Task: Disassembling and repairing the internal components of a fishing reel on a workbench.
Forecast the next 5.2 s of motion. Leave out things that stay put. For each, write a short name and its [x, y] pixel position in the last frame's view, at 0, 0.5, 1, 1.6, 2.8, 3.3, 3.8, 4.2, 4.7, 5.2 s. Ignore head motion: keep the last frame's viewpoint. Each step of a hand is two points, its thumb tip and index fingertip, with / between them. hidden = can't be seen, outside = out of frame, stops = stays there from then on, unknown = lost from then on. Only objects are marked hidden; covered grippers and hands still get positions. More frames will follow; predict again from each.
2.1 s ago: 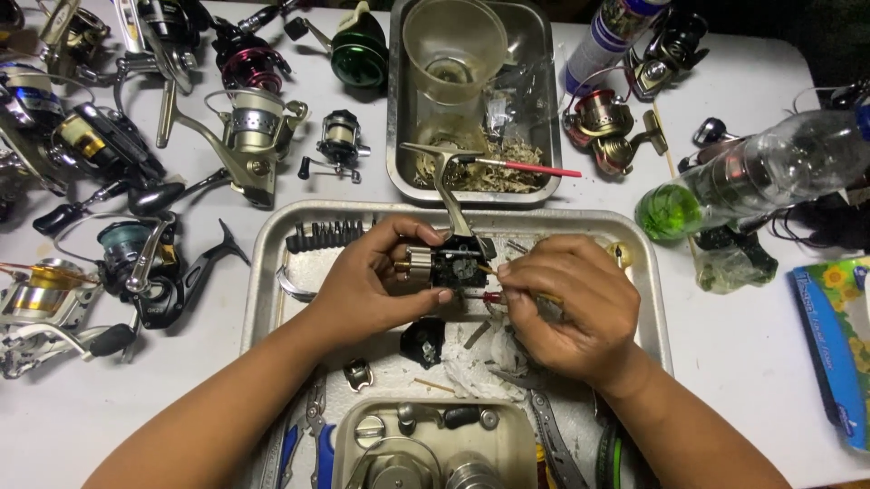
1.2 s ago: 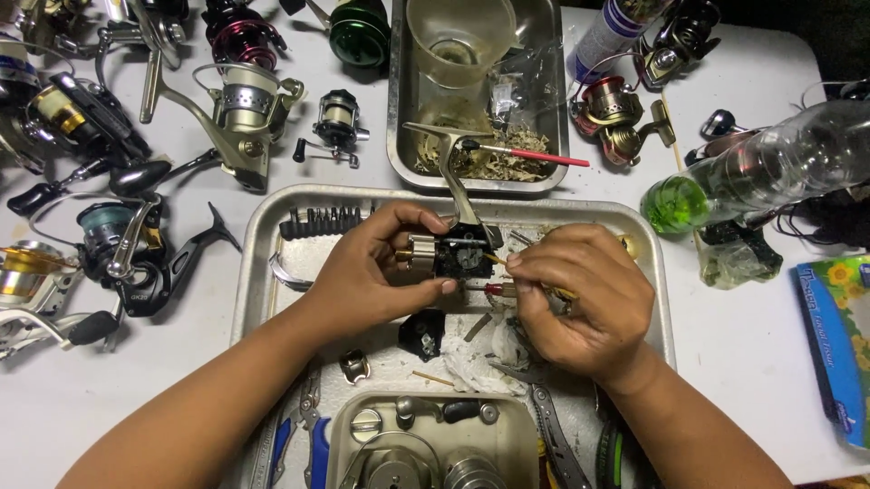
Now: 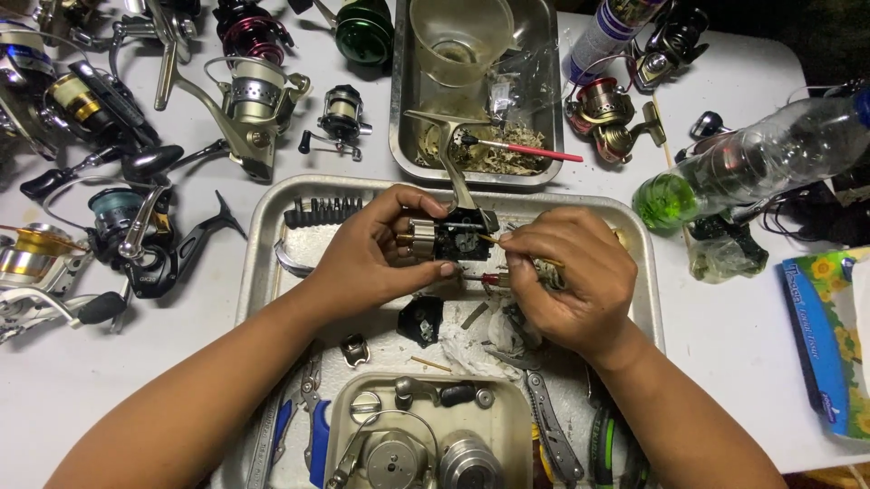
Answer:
open black reel body with silver foot: [455, 238] [454, 237] [456, 239] [462, 247] [460, 245] [459, 244] [458, 243] [459, 244] [459, 244] [435, 204]
thin yellowish applicator stick: [522, 251] [518, 253] [524, 255] [511, 262] [524, 271] [517, 257] [515, 275] [513, 258] [515, 257] hidden
left hand: [451, 269]/[438, 220] [440, 271]/[432, 215] [439, 271]/[434, 212] [447, 281]/[445, 224] [447, 281]/[443, 222] [446, 281]/[443, 220] [448, 278]/[444, 219] [447, 279]/[443, 220] [447, 280]/[442, 221] [435, 242]/[412, 187]
right hand: [515, 249]/[508, 245] [512, 252]/[502, 252] [514, 257]/[505, 254] [503, 265]/[492, 257] [515, 272]/[503, 263] [510, 259]/[501, 253] [503, 279]/[491, 271] [506, 265]/[498, 257] [504, 265]/[498, 262] [515, 297]/[492, 262]

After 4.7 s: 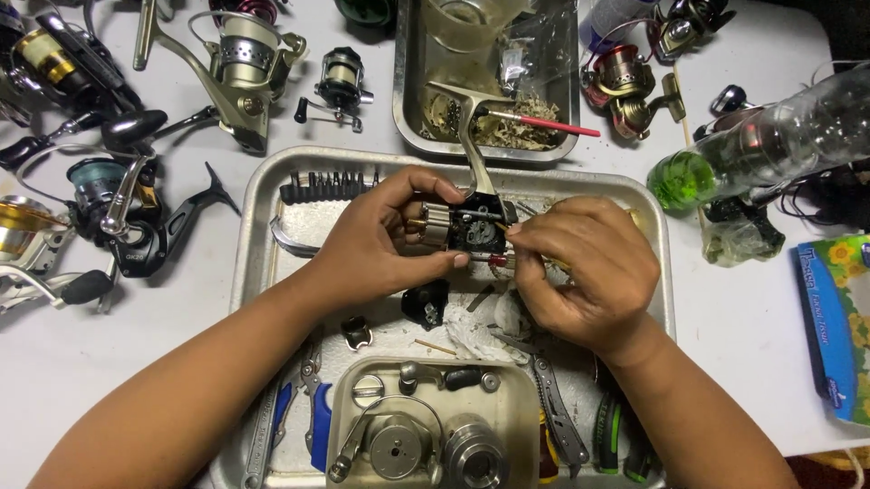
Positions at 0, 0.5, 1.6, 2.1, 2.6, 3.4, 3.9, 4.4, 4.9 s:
open black reel body with silver foot: [470, 224] [444, 180] [413, 158] [408, 151] [426, 169] [469, 218] [469, 207] [472, 216] [475, 220]
thin yellowish applicator stick: [530, 239] hidden hidden hidden hidden [514, 305] stops
small metal slider block: hidden hidden hidden hidden [446, 301] [521, 238] [536, 234] [529, 232] [528, 231]
left hand: [456, 263]/[452, 198] [443, 221]/[419, 161] [422, 195]/[389, 139] [417, 189]/[384, 134] [428, 212]/[406, 153] [450, 261]/[445, 201] [460, 244]/[455, 178] [454, 254]/[452, 194] [455, 260]/[452, 203]
right hand: [519, 247]/[512, 244] [528, 282]/[504, 243] [427, 328]/[450, 311] [419, 327]/[449, 307] [441, 309]/[455, 296] [518, 255]/[518, 234] [533, 248]/[537, 225] [524, 247]/[529, 224] [523, 248]/[528, 224]

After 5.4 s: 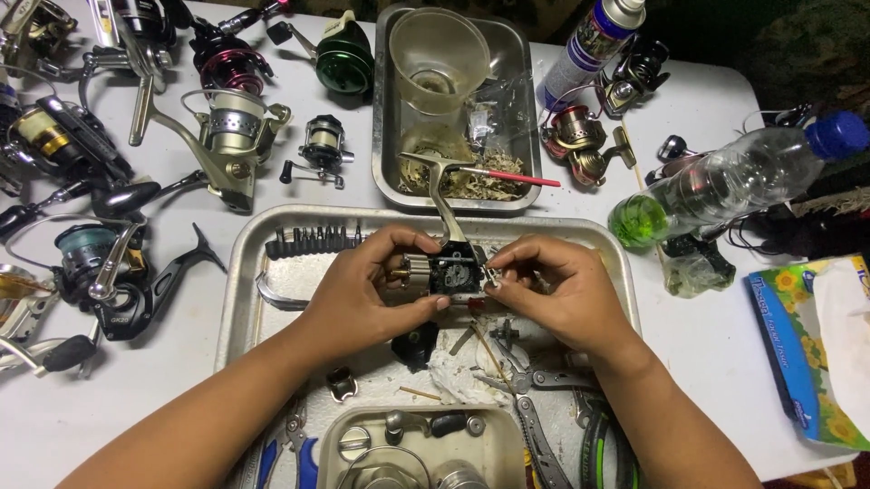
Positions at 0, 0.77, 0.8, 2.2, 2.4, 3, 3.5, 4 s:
open black reel body with silver foot: [450, 270] [451, 274] [450, 274] [450, 288] [447, 287] [447, 288] [451, 276] [446, 274]
small metal slider block: [492, 276] [483, 284] [483, 284] [472, 295] [468, 296] [463, 297] [469, 283] [470, 279]
left hand: [435, 306]/[432, 253] [440, 310]/[439, 260] [440, 310]/[439, 261] [441, 322]/[453, 271] [442, 316]/[450, 266] [444, 319]/[451, 269] [442, 313]/[440, 257] [436, 304]/[425, 251]
right hand: [492, 290]/[491, 268] [481, 291]/[479, 277] [482, 293]/[480, 278] [472, 301]/[477, 292] [469, 300]/[474, 290] [469, 299]/[471, 292] [485, 287]/[481, 281] [482, 296]/[481, 286]

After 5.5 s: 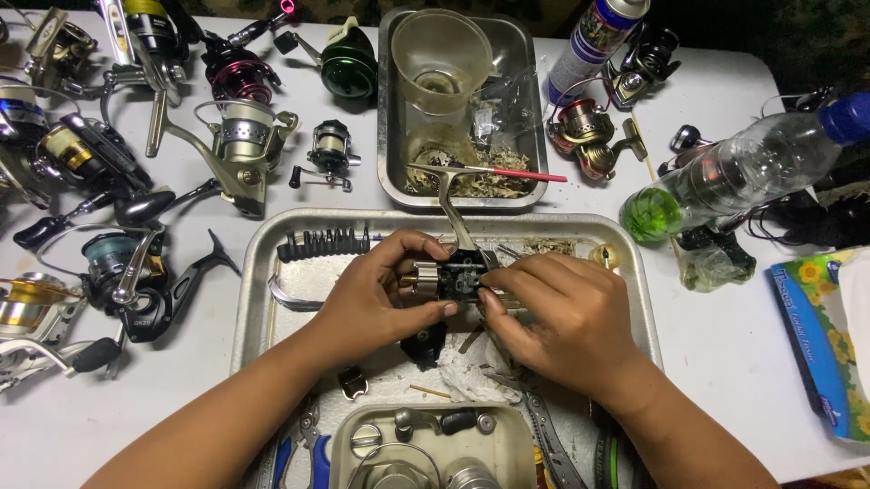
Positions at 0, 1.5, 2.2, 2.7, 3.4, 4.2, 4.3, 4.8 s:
left hand: [449, 312]/[440, 261] [451, 325]/[454, 274] stops

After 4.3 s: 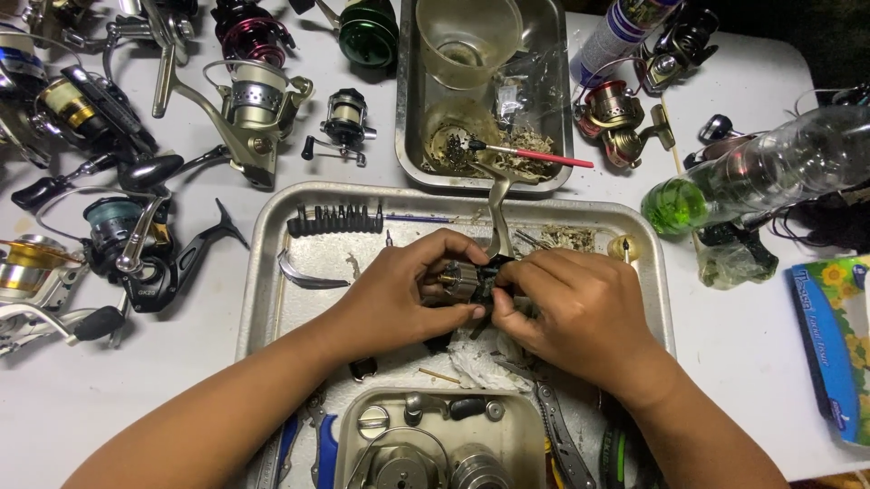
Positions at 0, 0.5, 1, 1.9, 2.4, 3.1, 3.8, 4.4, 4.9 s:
open black reel body with silver foot: [481, 278] [481, 277] [485, 277] [480, 282] [484, 286] [482, 282] [480, 260] [455, 223] [383, 220]
small metal slider block: hidden [504, 282] [531, 281] [497, 287] [500, 290] [499, 288] [493, 271] [466, 231] [399, 227]
left hand: [477, 318]/[482, 263] [474, 313]/[480, 257] [473, 316]/[476, 256] [475, 319]/[480, 263] [474, 320]/[478, 272] [470, 315]/[472, 262] [472, 297]/[466, 241] [452, 259]/[429, 175] [384, 263]/[344, 185]
right hand: [500, 287]/[508, 283] [502, 286]/[510, 284] [534, 286]/[533, 276] [501, 289]/[510, 287] [507, 293]/[515, 287] [510, 295]/[516, 290] [525, 276]/[521, 263] [556, 260]/[552, 241] [597, 293]/[592, 267]

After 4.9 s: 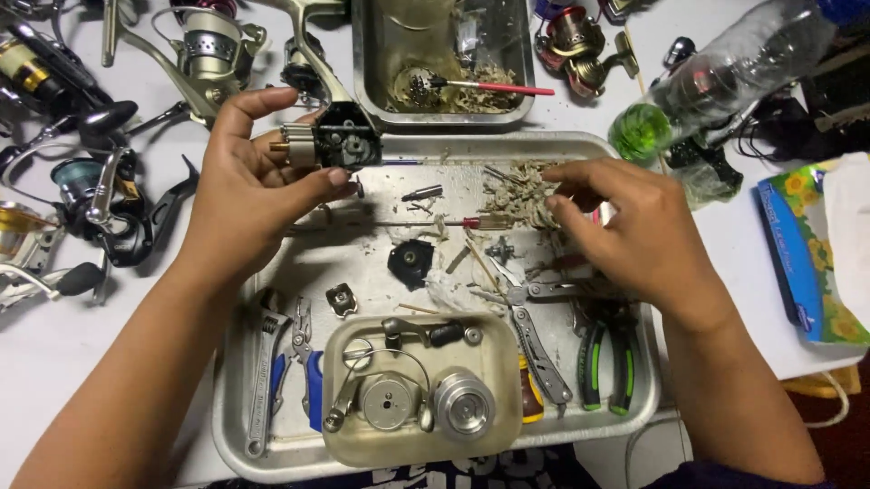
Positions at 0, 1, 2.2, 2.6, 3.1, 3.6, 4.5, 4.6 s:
open black reel body with silver foot: [337, 140] [371, 115] [414, 127] [406, 124] [414, 179] [439, 227] stops
small metal slider block: [353, 147] [383, 126] [421, 142] [412, 140] hidden hidden hidden hidden
long steel reel shaft: [506, 179] [506, 179] [601, 135] [595, 107] [536, 89] [513, 95] stops
left hand: [342, 181]/[295, 107] [363, 135]/[262, 11] [394, 136]/[357, 41] [383, 113]/[392, 81] [399, 158]/[417, 129] [430, 202]/[467, 149] stops
right hand: [554, 200]/[549, 177] [541, 178]/[538, 174] [636, 113]/[634, 101] [612, 91]/[603, 74] [547, 61]/[532, 42] [523, 71]/[514, 59] [524, 77]/[518, 60] [523, 79]/[517, 60]

